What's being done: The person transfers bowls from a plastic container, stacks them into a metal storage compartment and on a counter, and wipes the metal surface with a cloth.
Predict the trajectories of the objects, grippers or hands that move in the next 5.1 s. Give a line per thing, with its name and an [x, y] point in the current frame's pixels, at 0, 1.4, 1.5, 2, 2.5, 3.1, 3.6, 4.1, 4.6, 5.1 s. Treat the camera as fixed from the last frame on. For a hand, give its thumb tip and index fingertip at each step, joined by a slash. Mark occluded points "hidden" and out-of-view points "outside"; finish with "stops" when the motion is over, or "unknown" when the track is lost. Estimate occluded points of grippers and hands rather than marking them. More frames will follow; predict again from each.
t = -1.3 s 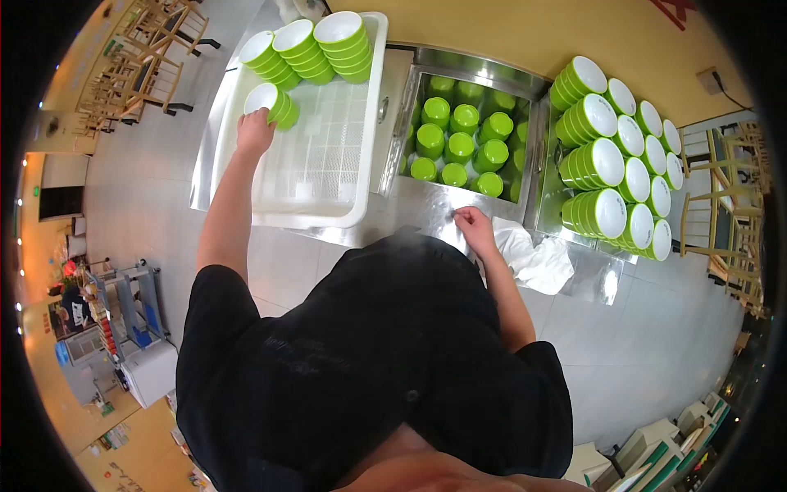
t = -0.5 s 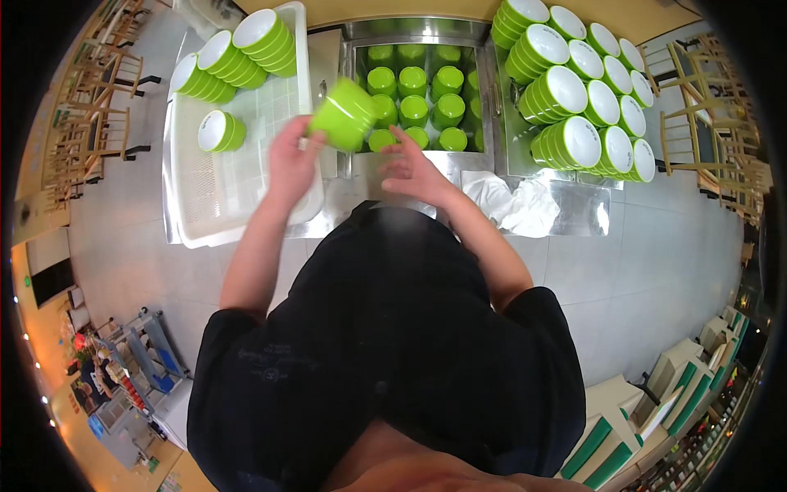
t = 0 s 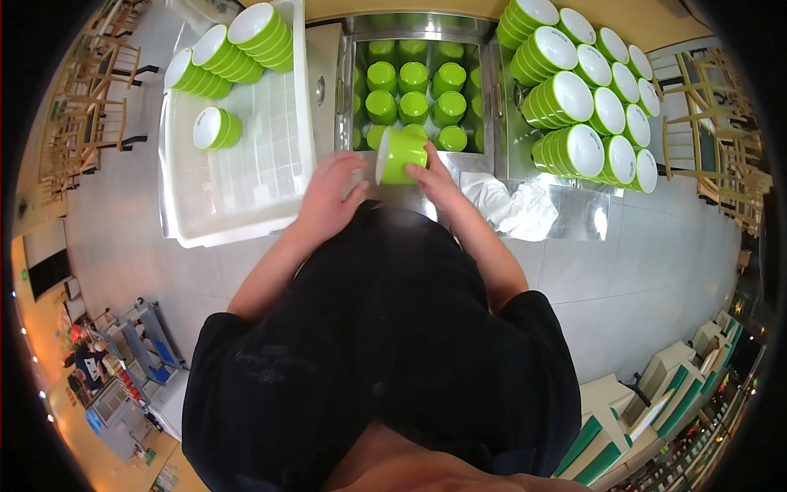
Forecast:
green bowl with white inside: [402, 156] [409, 133] stops
green bowl with white inside: [213, 128] [213, 128] [213, 128] [213, 128] [212, 126] [214, 117] [381, 138] [400, 156] [404, 116] [376, 130]
left hand: [365, 186]/[366, 168] [299, 171]/[298, 157] [298, 172]/[298, 159] [300, 174]/[297, 156] [218, 148]/[215, 136] [219, 138]/[215, 139] [353, 166]/[351, 152] [371, 179]/[372, 163] [291, 190]/[281, 180] [290, 194]/[288, 186]
right hand: [406, 164]/[412, 139] [407, 143]/[415, 118] [412, 140]/[423, 121] [425, 134]/[424, 127] [429, 172]/[428, 168] [434, 180]/[434, 177] [401, 173]/[411, 129] [407, 168]/[415, 137] [398, 124]/[422, 101] [373, 146]/[376, 113]

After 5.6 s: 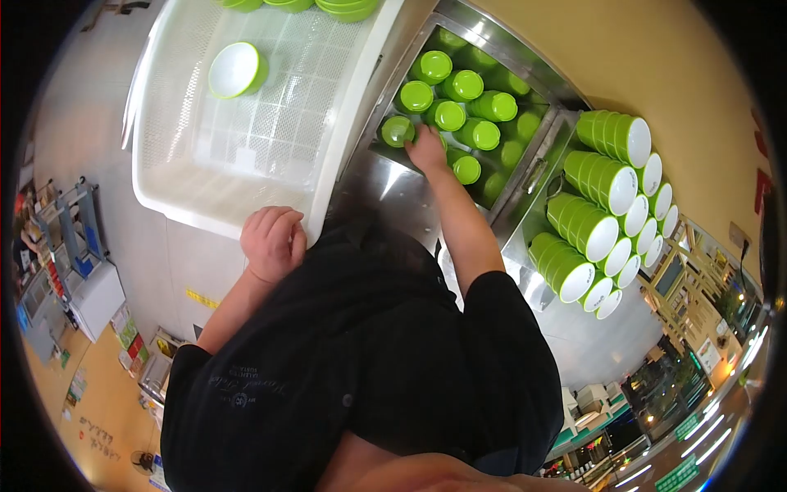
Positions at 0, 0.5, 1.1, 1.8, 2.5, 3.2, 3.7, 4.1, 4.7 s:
green bowl with white inside: [237, 70] [237, 70] [242, 86] [434, 245] [448, 175] [499, 104] [506, 103] stops
left hand: [295, 223]/[298, 215] [264, 136]/[255, 111] [257, 113]/[249, 102] [412, 292]/[420, 283] [370, 189]/[383, 159] [359, 178]/[371, 157] [361, 180]/[374, 159] [351, 197]/[361, 183] [328, 38]/outside
right hand: [405, 143]/[418, 124] [426, 182]/[430, 173] [433, 216]/[434, 211] [472, 272]/[443, 215] [459, 191]/[464, 170] [494, 117]/[515, 93] [493, 114]/[508, 99] [435, 170]/[442, 159] [442, 215]/[445, 206]

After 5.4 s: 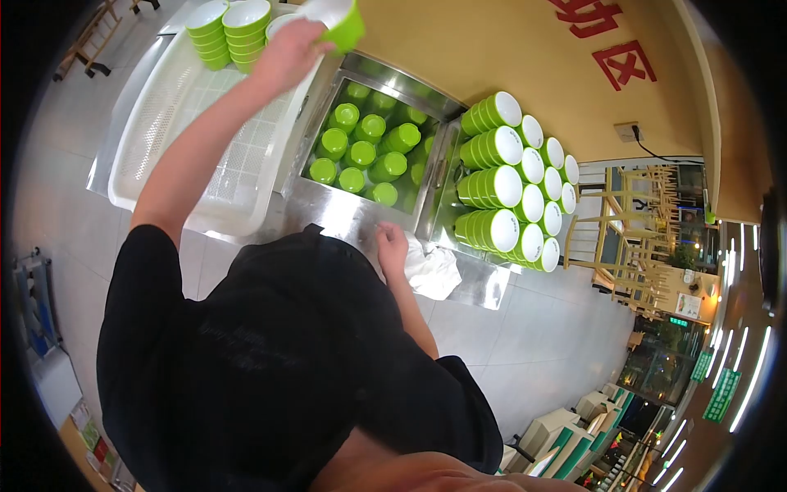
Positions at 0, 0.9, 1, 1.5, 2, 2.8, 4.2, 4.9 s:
green bowl with white inside: [334, 22] [377, 180] [384, 173] [380, 125] stops
green bowl with white inside: [283, 30] [283, 30] [283, 30] [283, 30] [283, 30] [283, 30] [368, 190] [366, 144]
left hand: [327, 46]/[322, 36] [316, 175]/[327, 144] [296, 172]/[301, 136] [283, 171]/[286, 136] [284, 170]/[290, 133] [278, 109]/[274, 76] [353, 210]/[351, 199] [284, 168]/[275, 138]
right hand: [378, 230]/[380, 227] [374, 189]/[397, 175] [379, 178]/[405, 167] [371, 134]/[399, 117] [367, 127]/[392, 114] [357, 180]/[361, 171] [379, 202]/[371, 183] [360, 160]/[391, 138]

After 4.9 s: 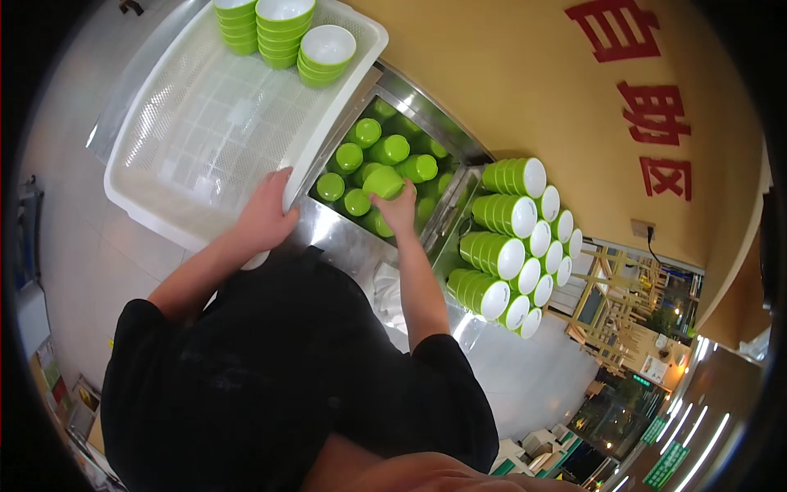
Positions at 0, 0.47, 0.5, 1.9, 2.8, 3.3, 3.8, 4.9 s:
green bowl with white inside: [382, 183] [367, 129] stops
green bowl with white inside: [327, 48] [327, 48] [327, 48] [327, 48] [332, 46] [390, 216] [376, 251] [404, 192]
left hand: [292, 207]/[288, 169] [296, 208]/[290, 164] [297, 208]/[290, 163] [291, 211]/[283, 174] [320, 56]/[321, 54] [369, 218]/[369, 210] [340, 261]/[356, 245] unknown
right hand: [372, 197]/[408, 178] [364, 148]/[383, 118] [364, 147]/[382, 116] [365, 219]/[367, 213] [390, 283]/[390, 282] [372, 268]/[384, 251] [368, 261]/[390, 237] [402, 201]/[416, 181]

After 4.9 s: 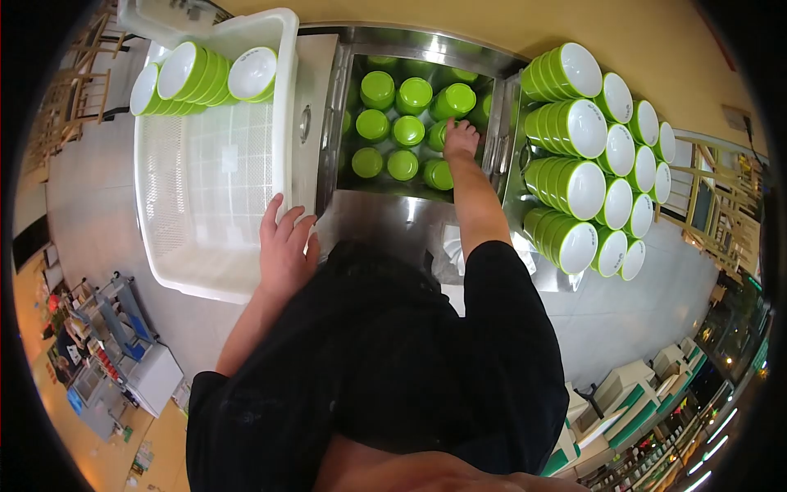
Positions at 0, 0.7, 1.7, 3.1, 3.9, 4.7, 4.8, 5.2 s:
green bowl with white inside: [253, 74] [253, 74] [242, 79] [363, 250] [363, 248] [375, 236] [379, 236] [382, 257]
right hand: [450, 145]/[455, 118] [396, 211]/[397, 199] [418, 257]/[419, 251] [388, 265]/[375, 245] [385, 258]/[383, 232] [394, 254]/[398, 224] [403, 252]/[401, 223] [420, 245]/[386, 231]

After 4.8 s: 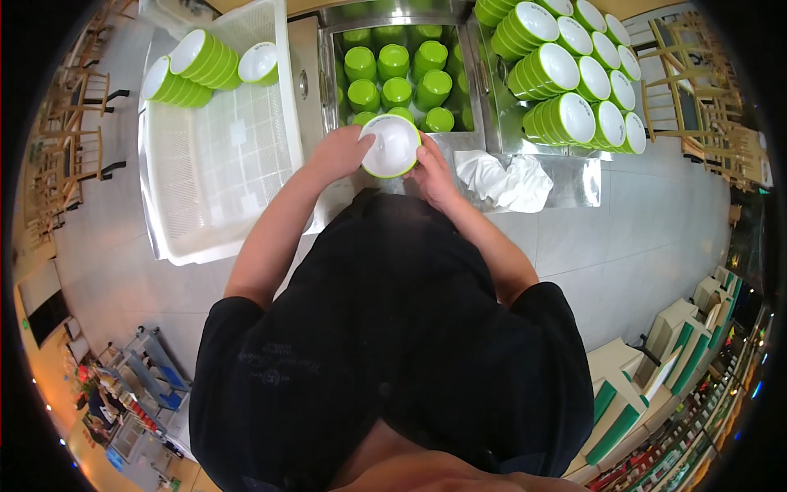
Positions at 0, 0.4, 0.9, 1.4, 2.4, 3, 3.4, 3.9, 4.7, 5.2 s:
green bowl with white inside: [390, 146] [398, 161] [418, 134] [436, 109] [441, 119] [441, 119] [441, 119] [441, 119] [441, 119] hidden
green bowl with white inside: [258, 63] [258, 63] [258, 63] [258, 63] [258, 63] [258, 63] [257, 66] [250, 79] [401, 139] [420, 96]
left hand: [371, 137]/[356, 145] [379, 143]/[370, 144] [373, 146]/[371, 146] [364, 159]/[364, 158] [373, 157]/[368, 151] [266, 100]/[255, 79] [270, 95]/[258, 79] [256, 89]/[251, 95] [383, 165]/[379, 160] [301, 177]/[280, 151]
right hand: [416, 148]/[407, 133] [430, 135]/[395, 137] [438, 111]/[416, 113] [422, 111]/[443, 88] [401, 134]/[402, 125] [424, 172]/[423, 166] [431, 184]/[431, 180] [436, 187]/[437, 183] [399, 158]/[408, 119] [412, 114]/[441, 83]

